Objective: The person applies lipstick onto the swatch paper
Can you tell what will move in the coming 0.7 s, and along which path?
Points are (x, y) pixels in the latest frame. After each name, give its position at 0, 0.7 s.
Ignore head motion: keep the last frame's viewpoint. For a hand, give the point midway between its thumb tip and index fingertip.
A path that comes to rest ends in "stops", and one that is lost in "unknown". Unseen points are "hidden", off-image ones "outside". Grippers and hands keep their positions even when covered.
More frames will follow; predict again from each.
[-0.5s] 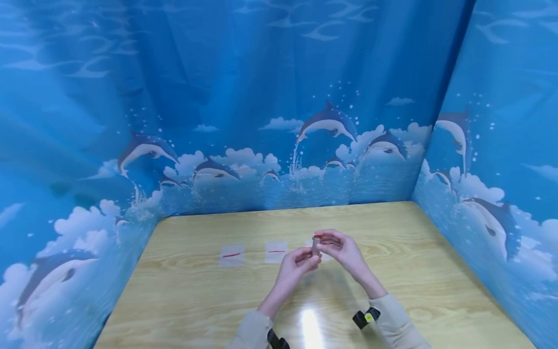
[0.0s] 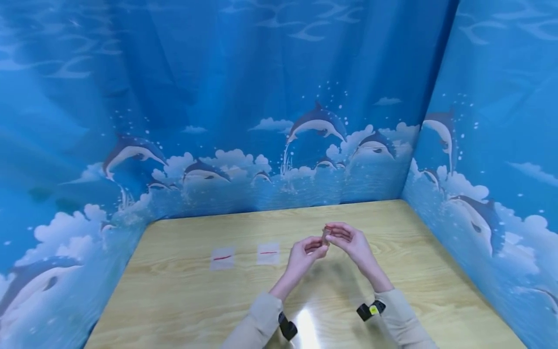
lipstick tube: (325, 237) (337, 230)
left hand: (326, 243) (337, 236)
right hand: (326, 230) (338, 227)

